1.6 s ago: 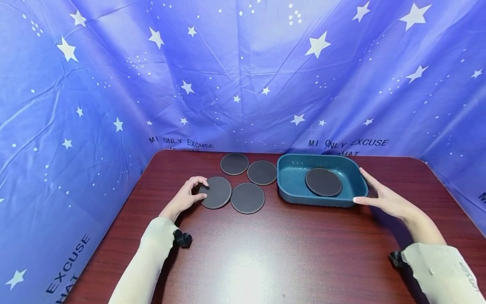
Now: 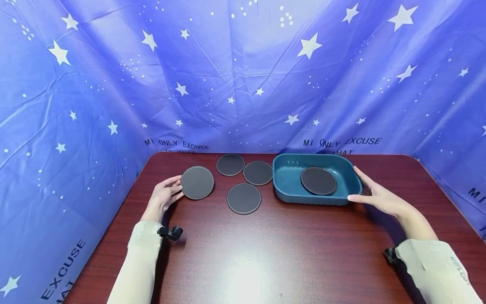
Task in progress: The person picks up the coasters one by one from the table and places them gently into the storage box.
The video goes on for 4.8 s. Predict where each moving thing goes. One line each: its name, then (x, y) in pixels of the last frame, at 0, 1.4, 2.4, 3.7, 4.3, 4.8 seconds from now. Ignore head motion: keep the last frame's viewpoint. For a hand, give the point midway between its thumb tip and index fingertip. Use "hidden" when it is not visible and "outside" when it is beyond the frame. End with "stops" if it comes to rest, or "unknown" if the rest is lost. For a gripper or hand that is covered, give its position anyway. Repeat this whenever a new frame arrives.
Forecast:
round black coaster: (197, 182) (237, 168) (277, 166) (317, 172) (318, 178) (318, 179)
left hand: (185, 182) (223, 169) (264, 162) (307, 165) (311, 173) (316, 168)

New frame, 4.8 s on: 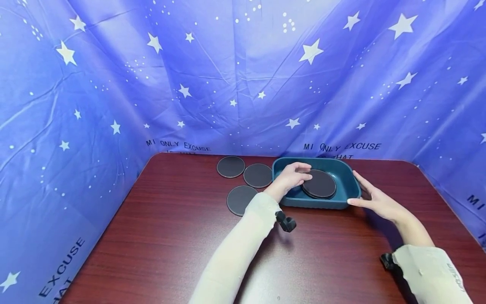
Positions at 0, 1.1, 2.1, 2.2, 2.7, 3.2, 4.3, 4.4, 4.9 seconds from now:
round black coaster: (241, 200) (241, 200) (241, 200) (241, 200) (241, 200) (245, 201) (245, 194) (245, 192) (237, 189)
left hand: (316, 172) (293, 171) (238, 180) (237, 182) (239, 193) (242, 199) (238, 191) (235, 191) (227, 188)

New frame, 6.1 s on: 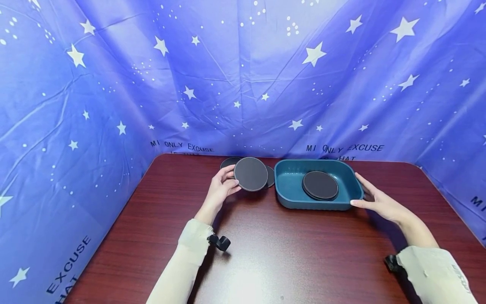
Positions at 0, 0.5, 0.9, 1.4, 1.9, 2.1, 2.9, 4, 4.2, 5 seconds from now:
round black coaster: (251, 174) (261, 171) (276, 171) (299, 174) (317, 178) (320, 181) (318, 185) stops
left hand: (240, 174) (250, 171) (265, 169) (289, 170) (309, 172) (312, 175) (311, 172) (266, 153) (257, 153) (231, 155)

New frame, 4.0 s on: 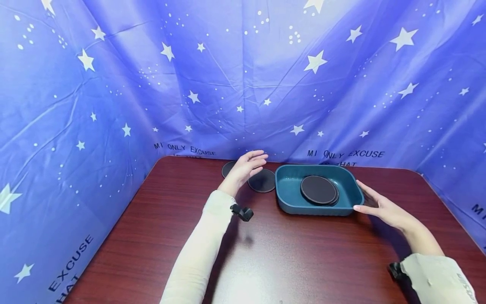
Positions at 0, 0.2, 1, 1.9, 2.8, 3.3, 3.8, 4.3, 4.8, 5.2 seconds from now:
round black coaster: (229, 169) (229, 169) (229, 169) (236, 169) (236, 167) (233, 165) (233, 165) (234, 165) (236, 165) (243, 164)
left hand: (268, 157) (259, 156) (232, 158) (234, 171) (235, 169) (228, 169) (227, 167) (226, 168) (228, 167) (233, 166)

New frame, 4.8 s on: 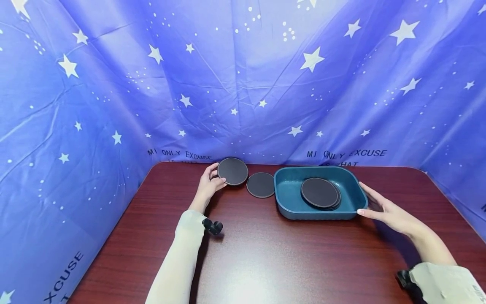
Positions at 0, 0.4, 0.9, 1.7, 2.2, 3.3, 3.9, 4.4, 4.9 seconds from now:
round black coaster: (232, 171) (240, 170) (254, 171) (290, 176) (308, 182) (319, 191) stops
left hand: (225, 172) (230, 171) (244, 170) (281, 173) (300, 175) (311, 183) (307, 170) (284, 159) (263, 163)

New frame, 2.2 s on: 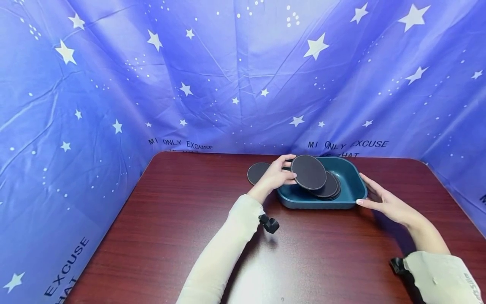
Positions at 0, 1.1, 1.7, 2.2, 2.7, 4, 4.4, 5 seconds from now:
round black coaster: (308, 172) (319, 181) stops
left hand: (301, 166) (312, 174) (308, 160) (285, 150) (264, 154) (261, 173) (262, 172) (255, 168)

